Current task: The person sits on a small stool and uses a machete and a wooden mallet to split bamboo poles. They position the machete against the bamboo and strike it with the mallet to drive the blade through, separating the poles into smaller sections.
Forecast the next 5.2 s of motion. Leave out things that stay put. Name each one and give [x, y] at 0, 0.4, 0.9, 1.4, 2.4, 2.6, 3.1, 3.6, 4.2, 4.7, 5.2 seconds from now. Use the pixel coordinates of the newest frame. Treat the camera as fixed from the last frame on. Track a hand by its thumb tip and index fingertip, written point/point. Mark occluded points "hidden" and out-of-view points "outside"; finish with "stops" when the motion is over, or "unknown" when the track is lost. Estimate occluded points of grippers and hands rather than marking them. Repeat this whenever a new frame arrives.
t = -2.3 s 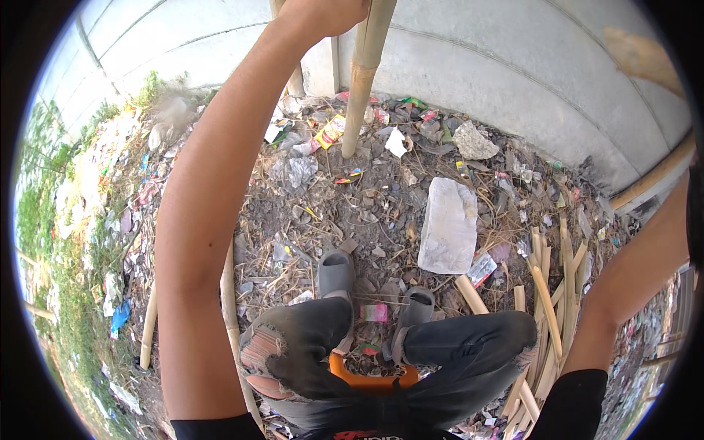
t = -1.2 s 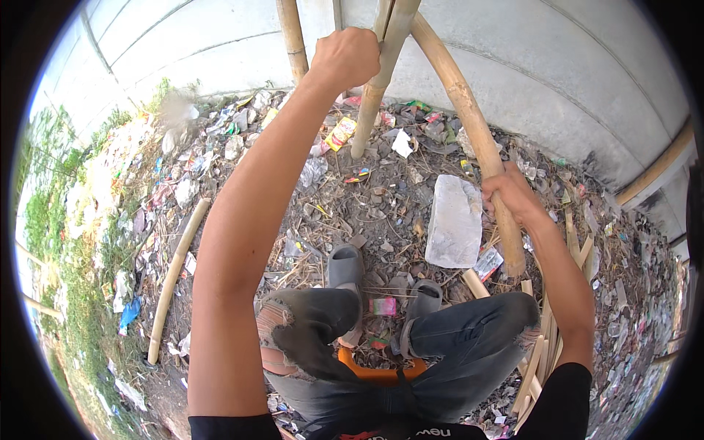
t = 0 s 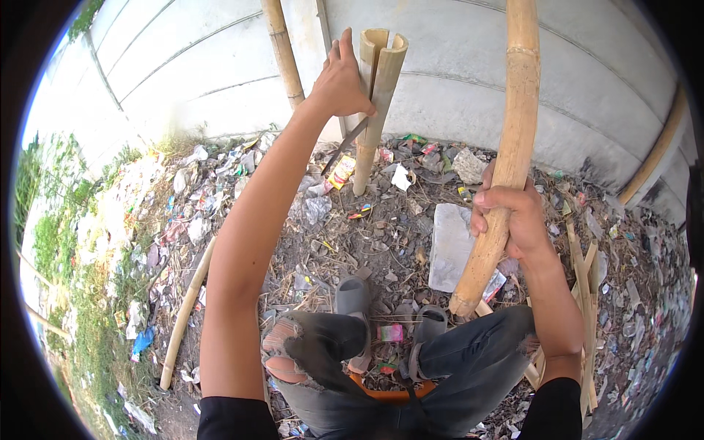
green-tan split bamboo pole: [373, 123] [394, 141] [318, 119] [337, 110] [337, 110] [339, 116] [320, 122] [343, 123] [337, 119] [325, 124] [327, 126]
dark machete blade: [345, 144] [429, 159] [329, 72] [316, 90] [313, 90] [315, 92] [334, 88] [327, 125] [320, 113] [302, 111] [305, 117]
tan bamboo mallet stick: [517, 137] [525, 153] [548, 134] [449, 150] [568, 127] [586, 113] [459, 148] [530, 134] [430, 179] [516, 115] [600, 129]
left hand: [377, 106]/[363, 58] [421, 121]/[405, 86] outside outside outside outside [315, 2]/outside outside outside outside [307, 7]/[264, 1]
right hand: [482, 195]/[487, 183] [496, 206]/[499, 198] [516, 191]/[520, 170] [478, 210]/[484, 203] [574, 112]/[554, 129] [595, 72]/[574, 86] [467, 207]/[464, 219] [499, 211]/[505, 203] [461, 274]/[467, 261] [512, 169]/[501, 181] [617, 106]/[571, 118]

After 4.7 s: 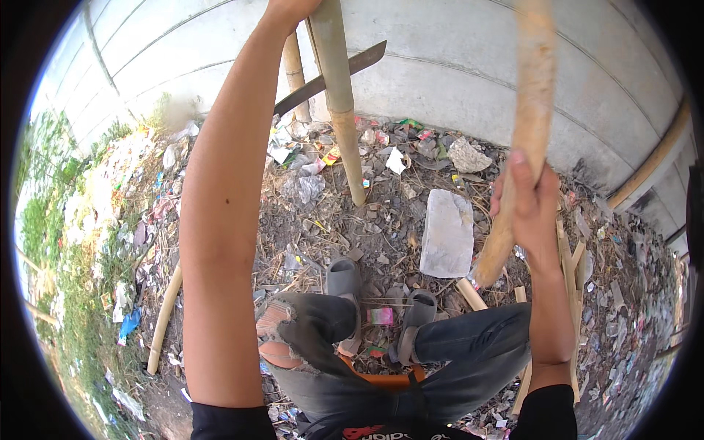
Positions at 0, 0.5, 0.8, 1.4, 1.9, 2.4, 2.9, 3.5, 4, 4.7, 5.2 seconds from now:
green-tan split bamboo pole: [340, 99] [342, 102] [342, 103] [339, 98] [359, 96] [357, 92] [356, 95] [354, 97] [347, 102] stops
dark machete blade: [318, 85] [320, 90] [320, 89] [356, 81] [378, 67] [380, 71] [375, 78] [370, 81] [364, 83] [359, 89] [364, 103]
tan bamboo mallet stick: [533, 110] [609, 134] [439, 167] [562, 142] [636, 173] [585, 146] [430, 181] [411, 172] [607, 168] [524, 134] [554, 174]
right hand: [527, 158]/[513, 170] [627, 115]/[584, 119] [460, 222]/[457, 250] [538, 211]/[528, 216] [655, 159]/[616, 139] [577, 199]/[544, 210] [442, 244]/[439, 256] [415, 237]/[414, 251] [590, 156]/[541, 151] [521, 192]/[493, 202] [527, 222]/[502, 236]

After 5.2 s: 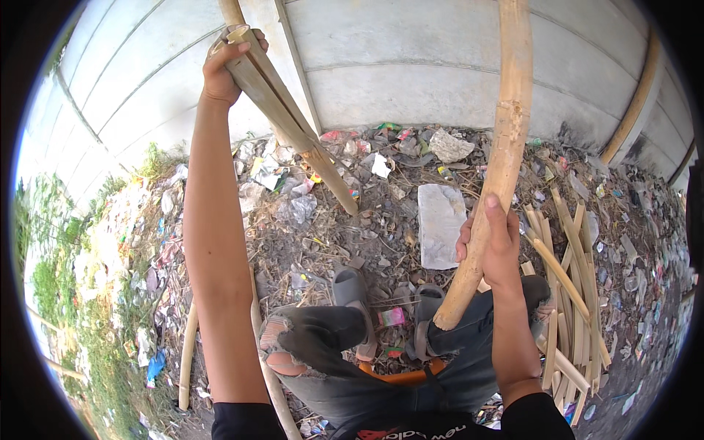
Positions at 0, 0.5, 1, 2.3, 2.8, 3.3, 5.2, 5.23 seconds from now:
green-tan split bamboo pole: [295, 130] [323, 120] [316, 124] [300, 136] [290, 136] [320, 130] [297, 142] [298, 145]
dark machete blade: [314, 123] [320, 137] [329, 104] [314, 120] [263, 133] hidden [318, 144] [319, 147]
tan bamboo mallet stick: [508, 143] [578, 127] [404, 195] [378, 168] [518, 142] [527, 144] [378, 214] [382, 220]
left hand: [241, 40]/[250, 25] [311, 16]/[283, 11] [285, 22]/[266, 24] [236, 36]/[232, 40] [250, 52]/[220, 56] [291, 36]/[283, 13] [231, 52]/[230, 47] [225, 56]/[226, 50]
right hand: [490, 197]/[471, 217] [518, 181]/[528, 177] [422, 280]/[425, 272] [418, 216]/[412, 234] [504, 177]/[499, 198] [502, 190]/[497, 200] [396, 262]/[398, 274] [399, 263]/[399, 278]

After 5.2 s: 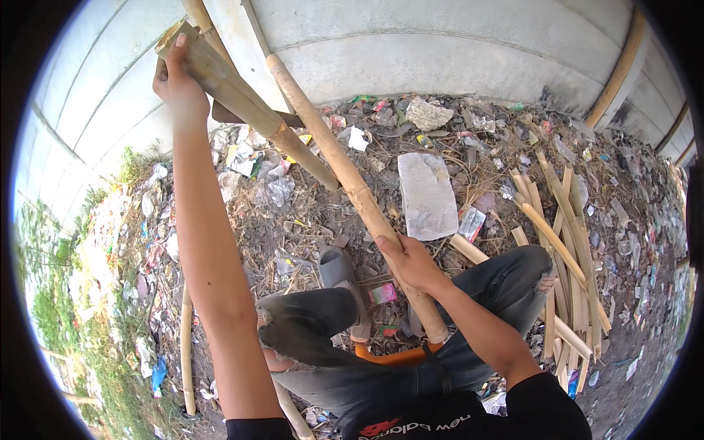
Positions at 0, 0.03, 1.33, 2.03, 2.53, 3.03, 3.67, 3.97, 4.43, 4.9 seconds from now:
green-tan split bamboo pole: [262, 119] [263, 122] [304, 98] [293, 109] [286, 111] [304, 108] [303, 109] [280, 120] [257, 128] [267, 121]
dark machete blade: [285, 119] [286, 122] [306, 147] [292, 144] [286, 140] [301, 140] [299, 147] [301, 121] [279, 118] [287, 111]
tan bamboo mallet stick: [355, 187] [361, 192] [488, 120] stops
left hand: [184, 36]/[185, 32] [178, 40]/[181, 35] [256, 7]/[273, 6] [258, 9]/[256, 6] [196, 32]/[242, 16] [275, 50]/[241, 19] [285, 25]/outside [228, 52]/[185, 22] [167, 62]/[153, 51] unknown
right hand: [379, 237]/[384, 249] [383, 237]/[385, 253] [314, 62]/outside [234, 6]/outside [261, 13]/outside [252, 38]/[263, 13] [303, 80]/[301, 83] [329, 92]/[330, 97] [390, 170]/[384, 163] [501, 205]/[509, 205]

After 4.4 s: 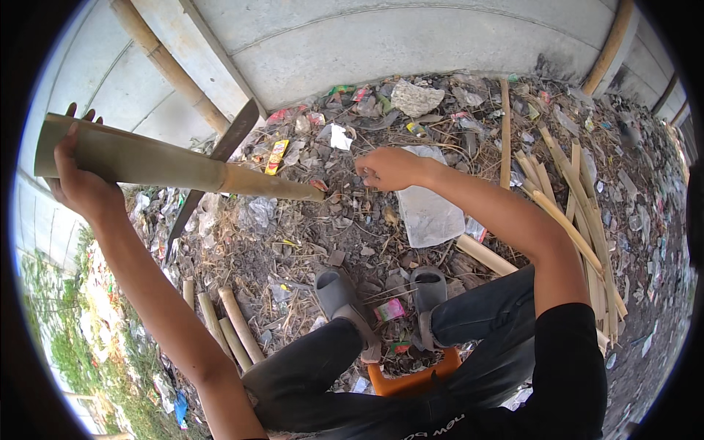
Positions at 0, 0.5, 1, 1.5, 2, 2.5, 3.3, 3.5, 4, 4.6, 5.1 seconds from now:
green-tan split bamboo pole: [198, 173] [204, 163] [212, 151] [222, 137] [212, 140] [216, 139] [210, 173] [209, 148] [212, 140] [216, 136] [204, 143]
dark machete blade: [222, 152] [228, 143] [235, 132] [244, 119] [236, 124] [192, 148] [230, 137] [219, 116] [232, 123] [253, 144] [243, 145]
tan bamboo mallet stick: [506, 134] [506, 134] [516, 138] [589, 140] [663, 97] [423, 304] [623, 251] hidden [303, 348] [319, 275] [687, 191]
right hand: [377, 181]/[369, 172] [506, 193]/[515, 191] [500, 197]/[502, 200] [540, 214]/[544, 204] unknown

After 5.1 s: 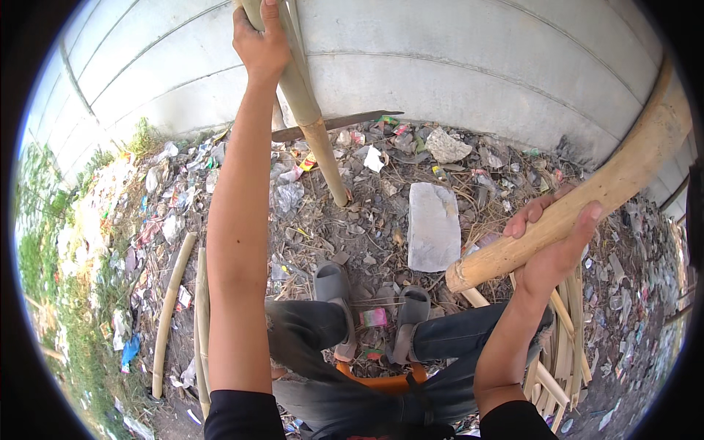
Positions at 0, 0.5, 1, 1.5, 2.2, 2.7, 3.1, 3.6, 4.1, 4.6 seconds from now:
green-tan split bamboo pole: [305, 109] [294, 112] [329, 124] [333, 120] [313, 106] [317, 110] [305, 112] [302, 111] [304, 120] [301, 122]
dark machete blade: [332, 123] [332, 140] [329, 180] [331, 180] [310, 154] [307, 150] [298, 149] [296, 147] [294, 135] [319, 172]
tan bamboo mallet stick: [611, 185] [386, 207] [458, 174] [384, 193] [528, 129] [385, 208] [542, 143] [427, 158] [507, 162] [442, 169]
left hand: outside/[263, 6] [268, 13]/[233, 18] [279, 45]/outside [279, 36]/outside [313, 11]/outside [318, 5]/outside [290, 5]/outside [281, 5]/outside [269, 8]/[240, 3] outside
right hand: [588, 206]/[542, 202] [399, 269]/[393, 286] [447, 266]/[439, 274] [410, 284]/[422, 279] [501, 197]/[472, 211] [402, 274]/[397, 287] [488, 189]/[453, 190] [425, 215]/[418, 235] [467, 229]/[456, 239] [413, 253]/[417, 253]

